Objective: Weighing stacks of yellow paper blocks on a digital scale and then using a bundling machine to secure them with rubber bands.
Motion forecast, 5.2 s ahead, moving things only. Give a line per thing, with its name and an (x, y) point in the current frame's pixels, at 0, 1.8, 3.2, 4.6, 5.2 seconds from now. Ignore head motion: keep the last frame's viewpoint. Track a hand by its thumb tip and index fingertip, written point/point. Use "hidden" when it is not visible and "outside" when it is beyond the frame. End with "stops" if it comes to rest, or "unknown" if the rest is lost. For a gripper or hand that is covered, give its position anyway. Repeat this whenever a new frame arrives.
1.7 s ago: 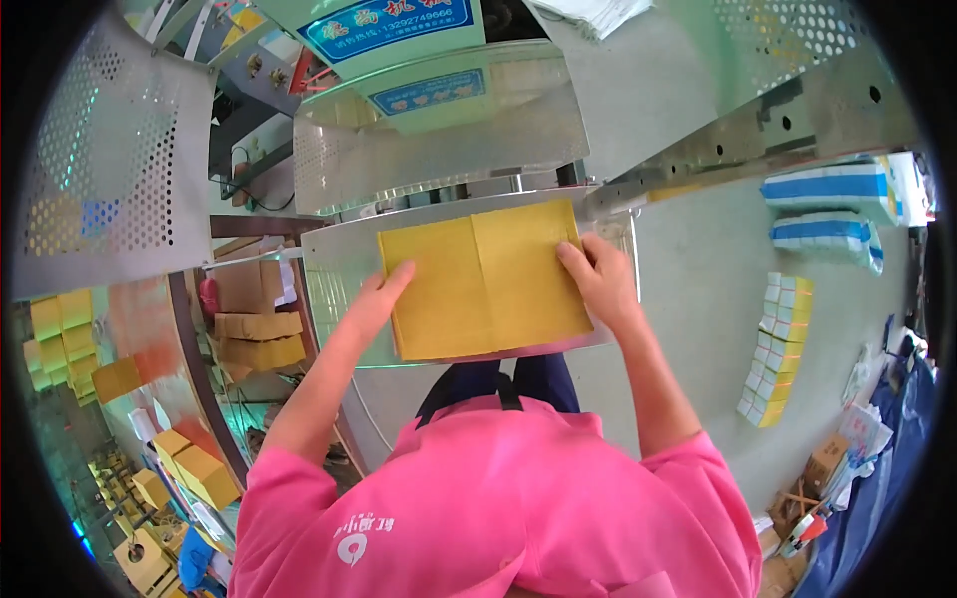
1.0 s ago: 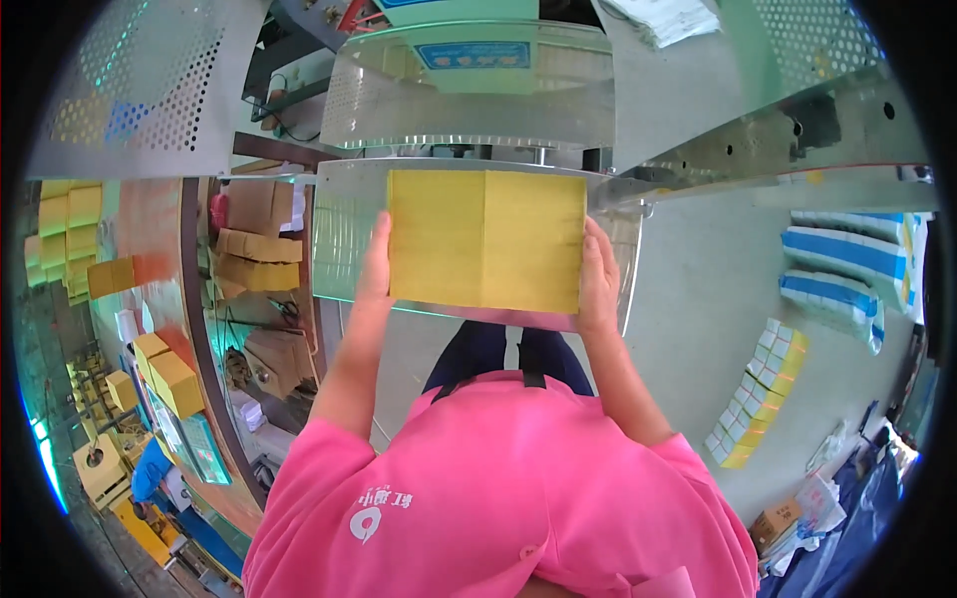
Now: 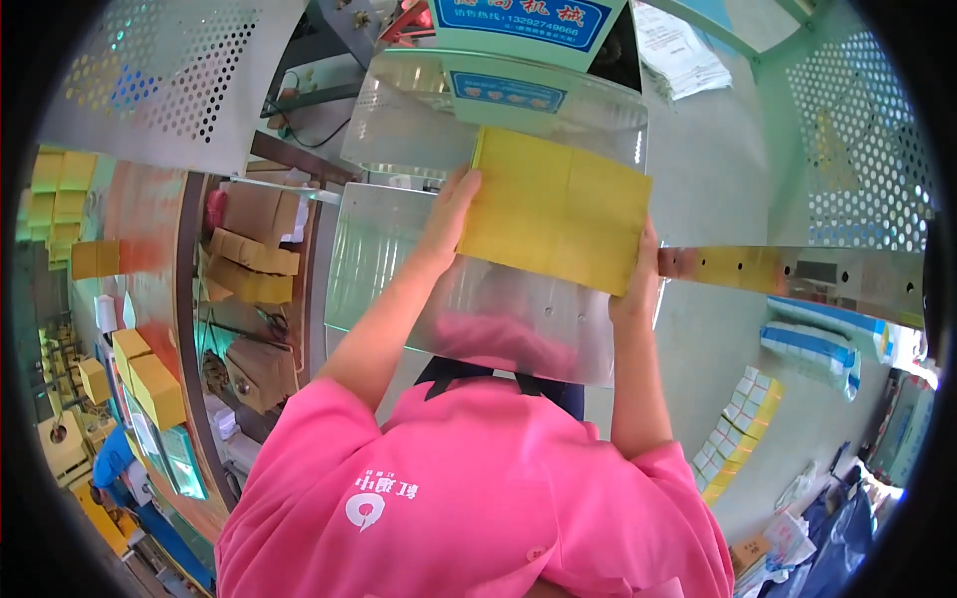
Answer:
yellow paper bundle: (556, 209) (518, 231) (495, 297) (494, 297) (503, 300)
left hand: (472, 176)/(484, 165) (457, 230)/(474, 221) (423, 296)/(418, 265) (418, 285)/(434, 276) (421, 284)/(427, 276)
right hand: (648, 226)/(636, 207) (610, 245)/(597, 223) (587, 325)/(588, 321) (587, 320)/(574, 308) (591, 312)/(578, 303)

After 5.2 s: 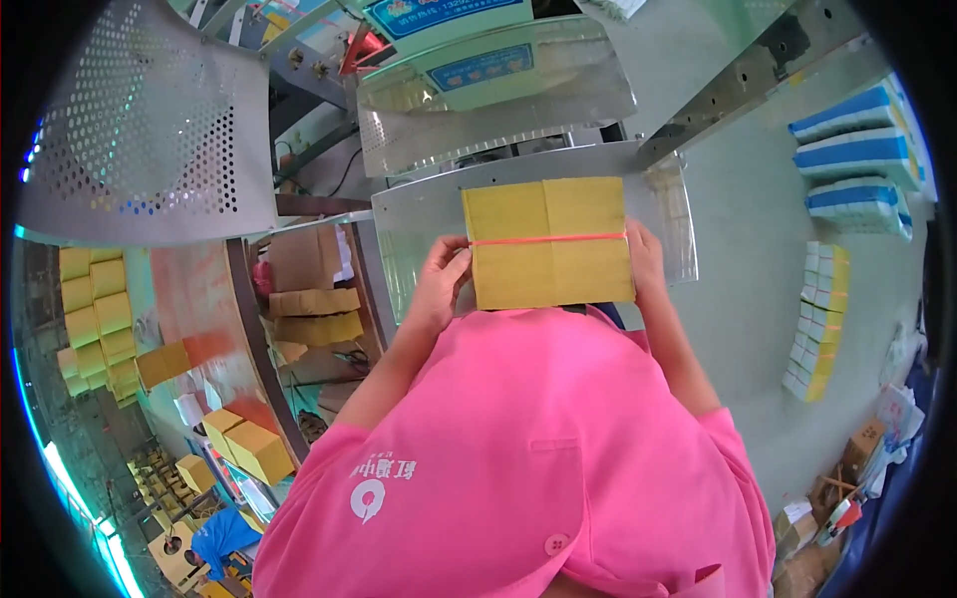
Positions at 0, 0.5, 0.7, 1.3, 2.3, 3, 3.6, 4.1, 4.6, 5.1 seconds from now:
yellow paper bundle: (547, 244) (522, 240) (508, 225) (679, 331) (838, 308) (840, 281) (837, 271) hidden hidden hidden
left hand: (466, 251)/(469, 242) (449, 230)/(468, 230) (452, 222)/(465, 224) (679, 287)/(681, 292) (857, 261)/(854, 278) (844, 252)/(841, 261) (785, 340)/(767, 348) (713, 434)/(708, 431) (685, 472)/(685, 468) (513, 521)/(519, 514)
right hand: (627, 222)/(614, 220) (608, 216)/(594, 219) (599, 205)/(586, 212) (740, 363)/(734, 349) (862, 332)/(858, 324) (862, 274)/(855, 273) (832, 318)/(830, 318) (767, 309)/(761, 306) (674, 281)/(675, 272) (527, 365)/(528, 361)

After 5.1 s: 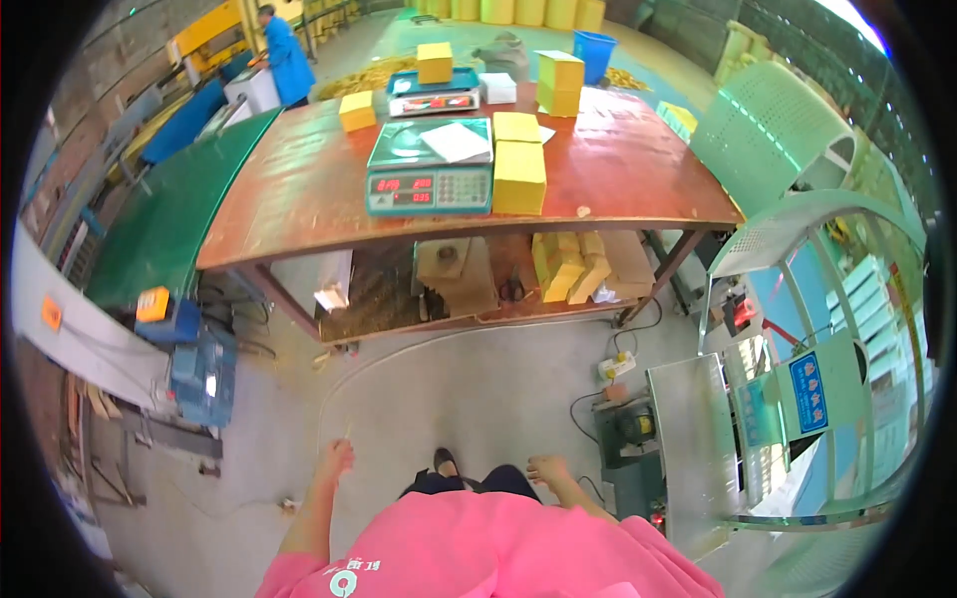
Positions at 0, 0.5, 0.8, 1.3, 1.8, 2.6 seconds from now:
white paper sheet: (543, 135) (543, 135) (543, 135) (530, 134) (553, 130) (606, 99)
white paper sheet: (556, 55) (556, 55) (556, 55) (556, 55) (557, 57) (550, 77)
left hand: (348, 442)/(351, 446) (439, 198)/(448, 202) (508, 132)/(511, 137) (526, 99)/(525, 107) (553, 48)/(543, 50) (572, 64)/(556, 60)
right hand: (537, 464)/(534, 463) (582, 212)/(583, 208) (547, 145)/(560, 130) (553, 138)/(548, 132) (578, 134)/(577, 136) (611, 114)/(607, 114)

